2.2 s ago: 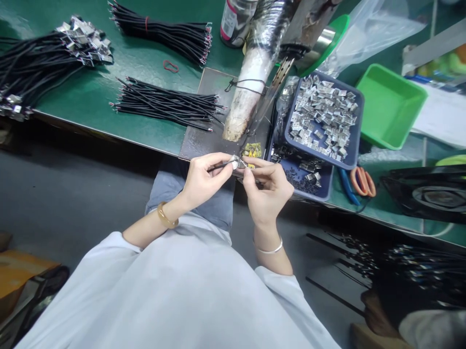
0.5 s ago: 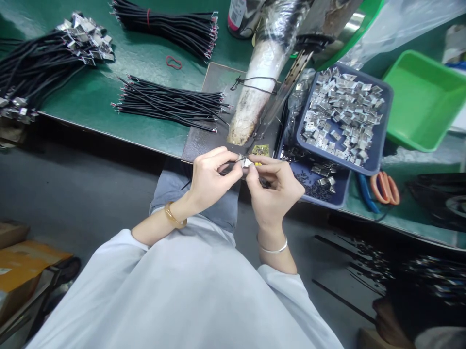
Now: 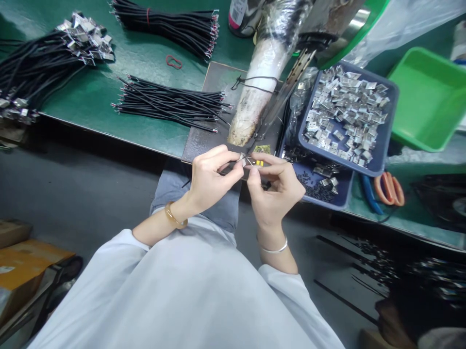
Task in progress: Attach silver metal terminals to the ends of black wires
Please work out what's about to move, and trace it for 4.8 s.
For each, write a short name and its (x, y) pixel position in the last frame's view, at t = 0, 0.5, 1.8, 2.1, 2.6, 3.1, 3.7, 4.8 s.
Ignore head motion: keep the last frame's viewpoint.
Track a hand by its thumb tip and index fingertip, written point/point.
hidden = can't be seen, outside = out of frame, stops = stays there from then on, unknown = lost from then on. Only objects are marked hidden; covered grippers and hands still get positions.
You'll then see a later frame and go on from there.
short black wire: (218, 171) (219, 171) (237, 212) (242, 194) (214, 188) (216, 173) (224, 181) (219, 178)
left hand: (239, 160)/(242, 167) (237, 162)/(239, 169) (238, 248)/(230, 250) (246, 204)/(249, 198) (235, 190)/(230, 191) (243, 176)/(232, 174) (262, 180)/(243, 180) (257, 181)/(240, 179)
right hand: (251, 168)/(252, 175) (248, 172)/(249, 179) (238, 201)/(247, 215) (252, 197)/(260, 212) (357, 141)/(365, 142) unknown

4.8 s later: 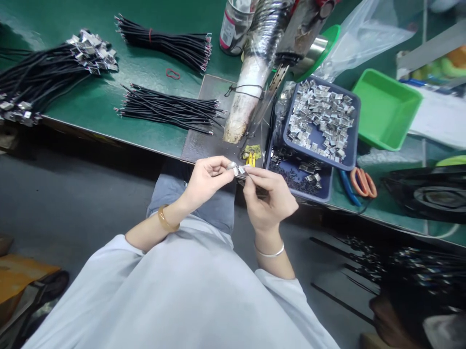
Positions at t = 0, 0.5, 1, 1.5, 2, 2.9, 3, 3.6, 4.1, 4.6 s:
short black wire: (217, 173) (219, 162) (219, 157) (219, 159) (219, 160) (219, 158) (219, 158) (223, 172) (212, 170) (219, 163)
silver metal terminal: hidden hidden hidden hidden hidden hidden hidden hidden (171, 182) (170, 172)
silver metal terminal: (241, 170) (242, 157) (242, 154) (242, 156) (241, 158) (240, 156) (240, 156) (246, 168) (242, 168) (241, 160)
left hand: (251, 172)/(236, 174) (248, 159)/(237, 167) (243, 155)/(236, 162) (240, 158)/(236, 165) (238, 159)/(237, 164) (237, 158)/(237, 164) (238, 159)/(238, 164) (238, 171)/(241, 175) (235, 169)/(233, 176) (233, 162)/(235, 167)
right hand: (249, 177)/(247, 176) (244, 169)/(242, 175) (243, 165)/(239, 171) (243, 163)/(243, 167) (244, 164)/(243, 170) (243, 160)/(243, 169) (243, 159)/(243, 167) (253, 160)/(256, 167) (281, 171)/(280, 165) (242, 166)/(242, 169)

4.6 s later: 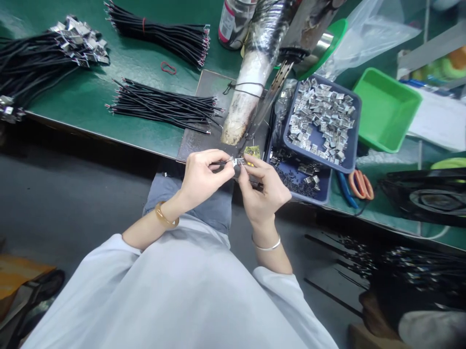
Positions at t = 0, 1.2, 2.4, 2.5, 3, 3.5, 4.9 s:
short black wire: (216, 165) (172, 162) hidden hidden hidden hidden hidden
short black wire: hidden hidden hidden hidden (169, 90) (145, 102) (217, 180)
silver metal terminal: (165, 174) (138, 173) hidden hidden hidden hidden hidden
silver metal terminal: (239, 162) (202, 156) hidden hidden hidden hidden hidden
silver metal terminal: hidden hidden hidden hidden hidden (308, 182) (241, 175)
thin silver solder wire: hidden (316, 168) (315, 172) (315, 169) (302, 119) (296, 115) (257, 149)
left hand: (231, 165)/(233, 170) (189, 160)/(196, 165) (195, 128)/(201, 124) (194, 128)/(199, 125) (193, 104)/(195, 98) (177, 97)/(199, 103) (254, 188)/(236, 190)
right hand: (241, 168)/(240, 171) (322, 188)/(317, 174) (309, 195)/(306, 207) (311, 195)/(308, 206) (305, 173)/(305, 179) (301, 175)/(303, 180) (244, 180)/(239, 180)

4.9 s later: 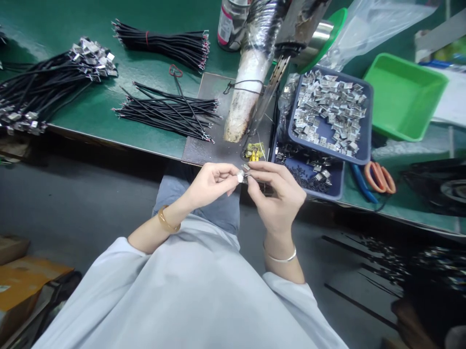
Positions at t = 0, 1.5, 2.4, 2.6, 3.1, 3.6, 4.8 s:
short black wire: (221, 177) (218, 163) (220, 158) (219, 161) (221, 165) (219, 159) (220, 163)
silver metal terminal: (245, 172) (241, 156) (242, 152) (242, 154) (245, 158) (242, 156) (244, 159)
left hand: (258, 183)/(241, 187) (245, 159)/(235, 167) (243, 153)/(238, 163) (239, 155)/(239, 164) (243, 160)/(240, 167) (244, 156)/(241, 164) (240, 161)/(239, 165)
right hand: (248, 176)/(244, 176) (244, 166)/(243, 169) (244, 160)/(242, 165) (241, 163)/(240, 169) (249, 160)/(248, 162) (245, 160)/(246, 168) (245, 163)/(247, 170)

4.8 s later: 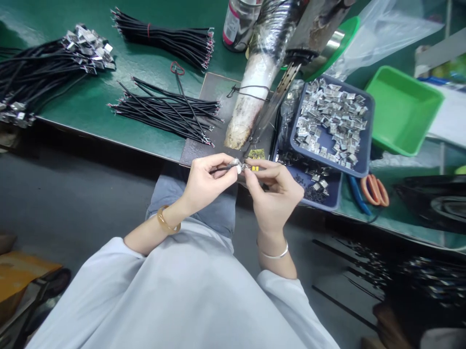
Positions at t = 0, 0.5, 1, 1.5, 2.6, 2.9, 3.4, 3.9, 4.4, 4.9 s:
short black wire: (219, 169) (219, 166) (220, 182) (214, 185) (191, 189) (189, 188) (211, 179) (218, 173) stops
silver metal terminal: (244, 167) (241, 164) (247, 187) (248, 179) (250, 176) (252, 179) (242, 179) (240, 172) (242, 165) (245, 171)
left hand: (240, 169)/(239, 172) (239, 164)/(238, 169) (238, 188)/(238, 191) (250, 181)/(230, 187) (238, 185)/(235, 198) (238, 189)/(236, 200) (233, 178)/(234, 185) (233, 170)/(234, 178) (236, 162)/(240, 170) (235, 169)/(238, 178)
right hand: (245, 170)/(247, 178) (243, 168)/(242, 176) (307, 196)/(291, 195) unknown

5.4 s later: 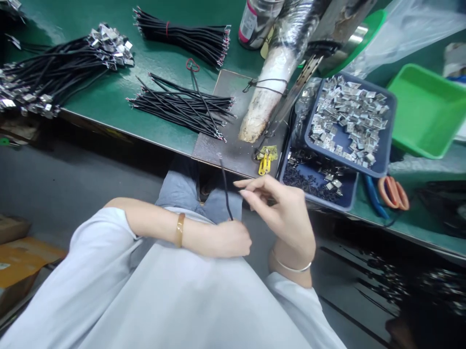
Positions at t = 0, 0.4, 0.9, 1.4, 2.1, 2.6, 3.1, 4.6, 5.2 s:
short black wire: (226, 193) (250, 199) (214, 174) (201, 199) (212, 192) (231, 175) (230, 175) (229, 171) (232, 159)
silver metal terminal: (260, 215) (261, 260) (209, 217) (171, 187) (194, 218) hidden hidden hidden hidden
silver metal terminal: hidden hidden hidden hidden hidden (268, 172) (258, 176) (260, 169) (256, 155)
left hand: (231, 237)/(226, 245) (258, 246)/(248, 244) (241, 173)/(236, 175) (232, 211)/(230, 219) (262, 168)/(242, 170) (264, 173)/(246, 171) (269, 172)/(250, 173) (265, 172)/(248, 177) (259, 156)/(248, 165)
right hand: (241, 190)/(245, 196) (246, 195)/(254, 206) (261, 194)/(261, 198) (397, 114)/(382, 132) (331, 153)/(339, 164) (267, 175)/(268, 178) (266, 178)/(268, 182) (268, 174)/(269, 176) (256, 165)/(253, 172)

